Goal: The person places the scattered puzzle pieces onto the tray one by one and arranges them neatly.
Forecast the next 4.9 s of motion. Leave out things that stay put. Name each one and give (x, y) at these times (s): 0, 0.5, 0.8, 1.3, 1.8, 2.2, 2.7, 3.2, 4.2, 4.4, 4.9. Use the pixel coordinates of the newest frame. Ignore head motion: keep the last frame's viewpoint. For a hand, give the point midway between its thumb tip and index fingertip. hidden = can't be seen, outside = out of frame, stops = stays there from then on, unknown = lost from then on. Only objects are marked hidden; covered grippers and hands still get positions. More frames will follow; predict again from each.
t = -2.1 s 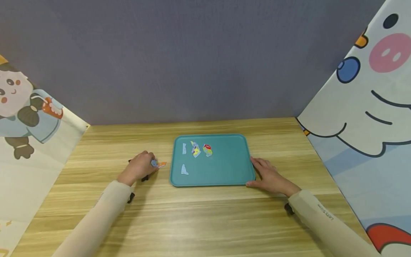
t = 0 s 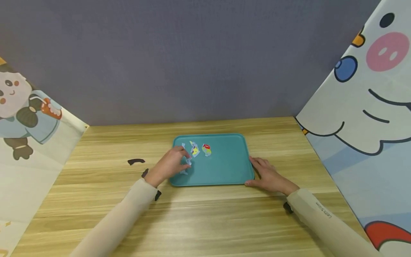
light blue puzzle piece: (189, 161) (197, 168) stops
small orange puzzle piece: (161, 164) (161, 164) (161, 164) (161, 164) (161, 164) (161, 164) (161, 164) (161, 164) (170, 155) (175, 153) (187, 154)
left hand: (190, 164) (200, 172) (201, 173) (201, 173) (190, 166) (178, 160) (161, 164) (161, 165) (169, 157) (174, 155) (187, 157)

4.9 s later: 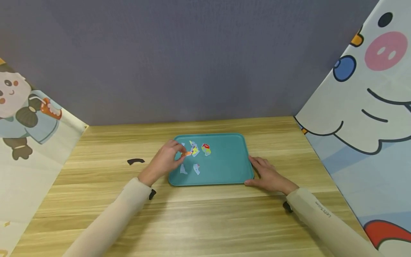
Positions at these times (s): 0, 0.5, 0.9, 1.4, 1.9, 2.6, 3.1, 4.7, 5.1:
small orange puzzle piece: (187, 153) (206, 166) (212, 170) (209, 170) stops
orange wedge puzzle piece with dark back: (145, 174) (145, 174) (145, 174) (145, 174) (145, 174) (145, 174) hidden (144, 173) (146, 183)
left hand: (186, 156) (206, 169) (210, 172) (210, 169) (211, 168) (199, 164) (176, 162) (148, 175) (152, 176)

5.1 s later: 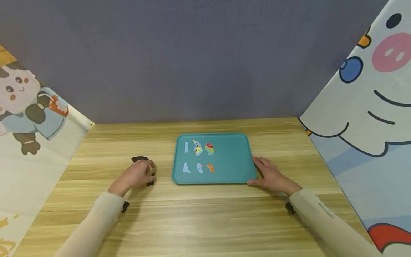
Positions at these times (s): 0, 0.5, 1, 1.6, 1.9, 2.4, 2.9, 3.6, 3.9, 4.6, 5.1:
orange wedge puzzle piece with dark back: (150, 181) (151, 177) (152, 178) (153, 176) (153, 175) (156, 170) (165, 161) (174, 156) (181, 153) (212, 154) (224, 170)
left hand: (155, 174) (157, 179) (156, 180) (155, 179) (156, 177) (160, 172) (165, 164) (173, 159) (179, 156) (211, 158) (226, 172)

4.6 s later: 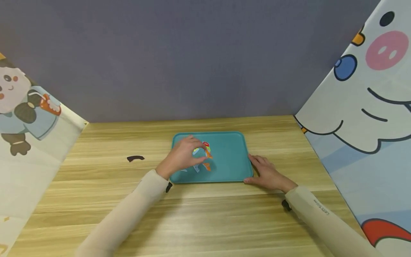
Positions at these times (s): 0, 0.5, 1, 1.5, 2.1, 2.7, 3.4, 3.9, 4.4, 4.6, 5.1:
orange wedge puzzle piece with dark back: (208, 153) (221, 169) stops
curved blue puzzle piece with dark back: (135, 158) (135, 158) (135, 158) (135, 158) (135, 158) (135, 158) (135, 158) (139, 158) (142, 155) (144, 154) (151, 143)
left hand: (208, 157) (222, 170) (224, 170) (224, 171) (204, 162) (167, 153) (141, 154) (139, 157) (141, 157) (143, 155) (153, 145)

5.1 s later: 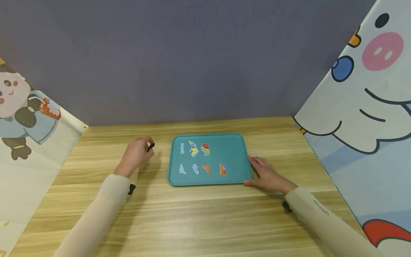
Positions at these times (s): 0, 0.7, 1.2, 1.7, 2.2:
curved blue puzzle piece with dark back: (150, 146) (167, 139) (178, 139) (205, 144) (221, 148)
left hand: (153, 148) (165, 139) (180, 139) (204, 144) (221, 147)

